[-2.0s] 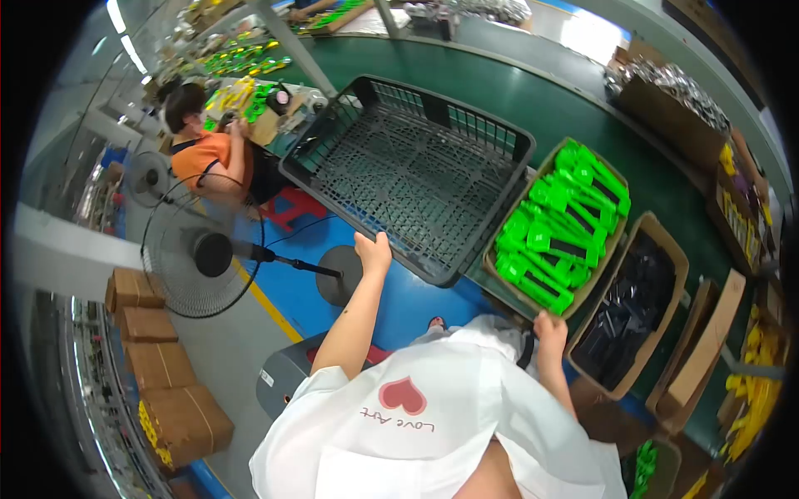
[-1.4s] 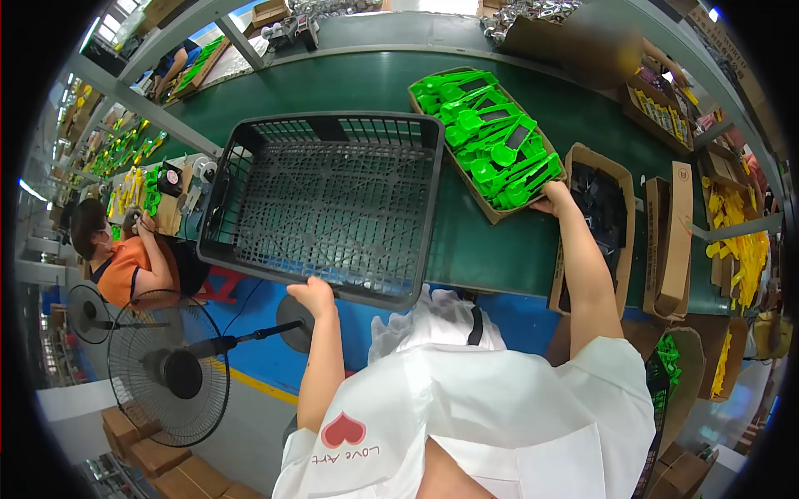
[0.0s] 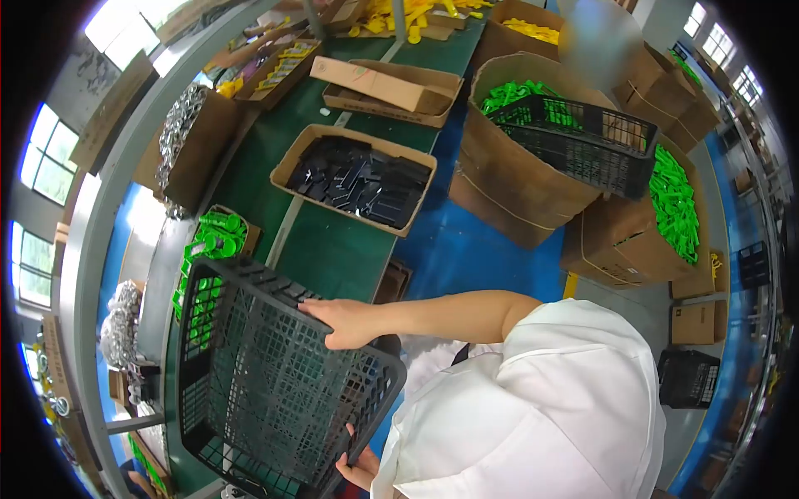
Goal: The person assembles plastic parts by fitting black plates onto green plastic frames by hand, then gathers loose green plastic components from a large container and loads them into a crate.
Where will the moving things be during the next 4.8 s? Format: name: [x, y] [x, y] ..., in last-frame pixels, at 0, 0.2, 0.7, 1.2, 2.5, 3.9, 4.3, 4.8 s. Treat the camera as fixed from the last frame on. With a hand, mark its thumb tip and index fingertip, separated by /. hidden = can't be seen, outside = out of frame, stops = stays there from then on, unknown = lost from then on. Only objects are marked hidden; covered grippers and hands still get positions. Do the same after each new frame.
black plastic crate: [281, 380] [305, 317] [569, 78] [698, 199] [692, 222] stops
black plastic crate: [577, 143] [577, 143] [577, 143] [550, 161] [570, 150] [456, 50] [450, 73] [450, 73]
left hand: [337, 452]/[346, 434] [364, 424]/[359, 395] [630, 175]/[605, 158] [555, 106]/[545, 94] [580, 130]/[581, 130] [514, 37]/[514, 48] [558, 92]/[556, 94] [527, 95]/[509, 88]
right hand: [331, 338]/[304, 304] [408, 276]/[379, 231] [687, 172]/[684, 149] [713, 241]/[715, 249] [686, 168]/[687, 164] [618, 174]/[616, 180] [606, 167]/[609, 174] [597, 157]/[606, 175]

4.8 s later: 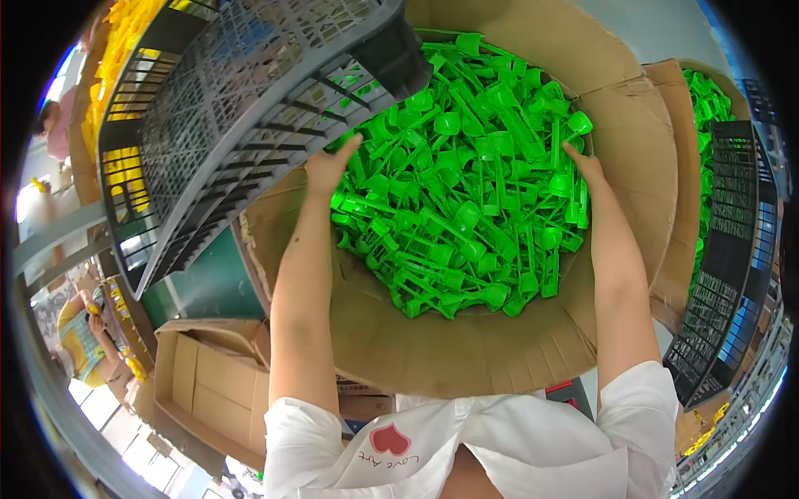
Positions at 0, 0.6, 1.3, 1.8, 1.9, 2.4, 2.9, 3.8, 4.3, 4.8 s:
bunch of green plastic parts: hidden [473, 156] [475, 178] [524, 215] [557, 239] [135, 33] [169, 124] stops
left hand: [359, 141]/[321, 130] [427, 137]/[369, 122] [464, 169]/[422, 139] [535, 262]/[487, 192] [575, 335]/[527, 226] unknown
right hand: [564, 146]/[587, 158] [534, 139]/[546, 143] [490, 154]/[491, 157] [549, 240]/[540, 204] [590, 285]/[581, 239] unknown

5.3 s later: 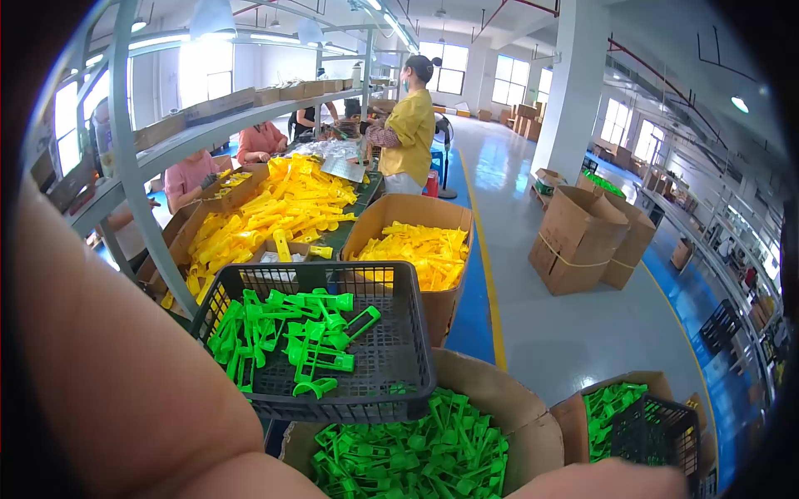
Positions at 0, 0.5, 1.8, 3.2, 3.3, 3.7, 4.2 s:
left hand: [357, 404]/[346, 411] outside outside outside/[366, 490] outside/[371, 490] outside/[394, 498] outside

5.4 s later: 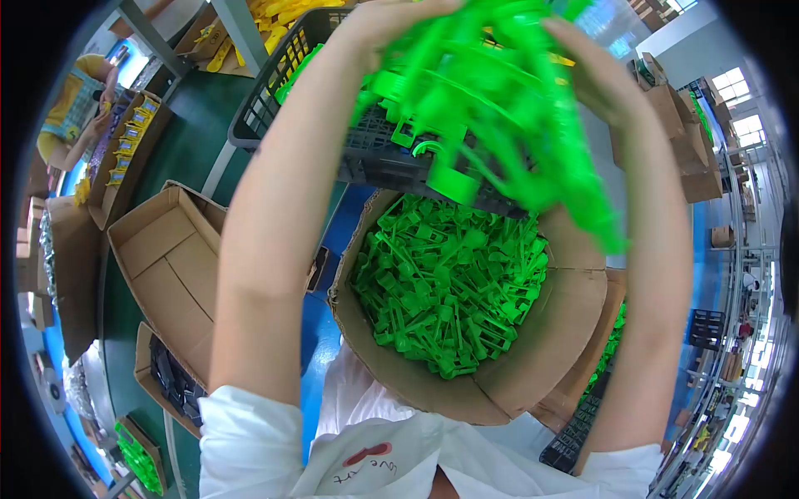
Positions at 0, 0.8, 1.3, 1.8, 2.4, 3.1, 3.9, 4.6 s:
bunch of green plastic parts: [487, 94] [404, 98] [404, 98] [404, 98] [404, 98] [404, 98] hidden hidden
bunch of green plastic parts: hidden [490, 243] [487, 243] [494, 246] [515, 248] [583, 327] [420, 99] [468, 122]
left hand: [450, 9]/[445, 24] [454, 222]/[445, 197] [455, 214]/[446, 193] [504, 211]/[491, 199] [503, 247]/[488, 242] [553, 359]/[549, 318] [335, 49]/[324, 56] [356, 104]/[367, 99]
right hand: [553, 30]/[532, 25] [535, 253]/[548, 255] [531, 250]/[540, 262] [522, 242]/[514, 248] [512, 255]/[509, 251] [578, 353]/[585, 325] [517, 99]/[525, 109] [589, 231]/[588, 221]

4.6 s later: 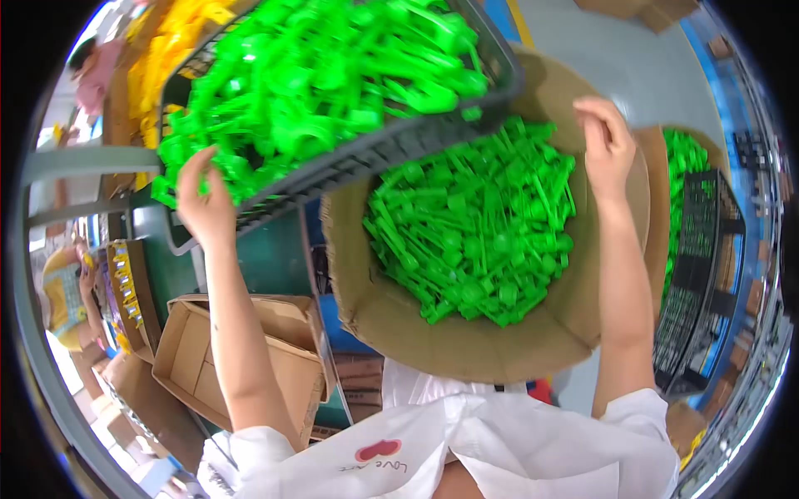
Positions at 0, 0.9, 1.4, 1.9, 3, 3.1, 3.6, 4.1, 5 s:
bunch of green plastic parts: hidden [470, 244] [466, 252] [471, 260] [714, 235] hidden [224, 102] [234, 108] hidden
left hand: [214, 164]/[219, 151] [414, 227]/[380, 228] [445, 229]/[412, 222] [461, 233]/[423, 226] unknown
right hand: [585, 112]/[577, 100] [530, 217]/[533, 221] [495, 232]/[512, 229] [487, 239]/[503, 230] [736, 181]/[712, 62] unknown

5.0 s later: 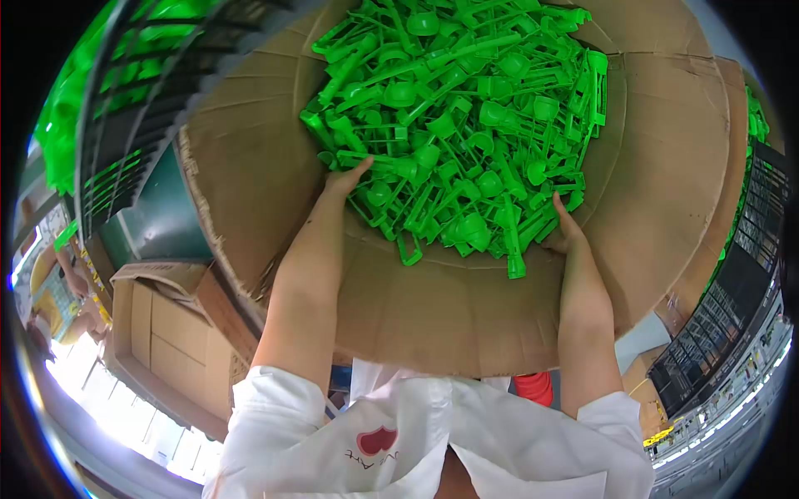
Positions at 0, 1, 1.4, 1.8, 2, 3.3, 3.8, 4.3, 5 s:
left hand: [374, 159]/[351, 158] [449, 188]/[421, 160] [463, 180]/[444, 166] [468, 164]/[449, 173] [478, 171]/[459, 175] unknown
right hand: [555, 192]/[537, 206] [526, 205]/[520, 220] [522, 208]/[517, 208] [513, 189]/[503, 188] [526, 192]/[512, 186] unknown

